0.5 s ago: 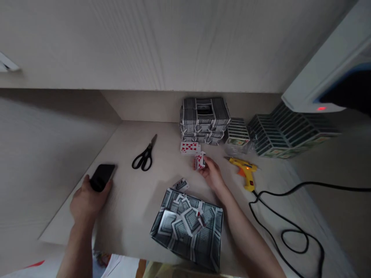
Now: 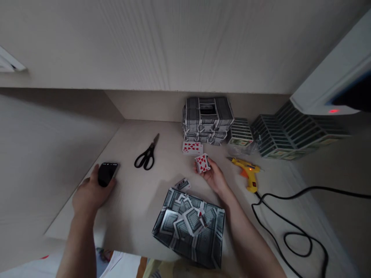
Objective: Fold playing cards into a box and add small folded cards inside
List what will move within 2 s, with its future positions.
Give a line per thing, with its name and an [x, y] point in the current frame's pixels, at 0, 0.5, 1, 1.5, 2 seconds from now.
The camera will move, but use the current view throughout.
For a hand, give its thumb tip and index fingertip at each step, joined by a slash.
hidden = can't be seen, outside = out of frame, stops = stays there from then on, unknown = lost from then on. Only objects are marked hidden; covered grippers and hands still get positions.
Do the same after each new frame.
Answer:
left hand: [117, 177]/[98, 167] [116, 176]/[104, 165] [115, 178]/[101, 167] [115, 179]/[105, 170] [115, 181]/[97, 171]

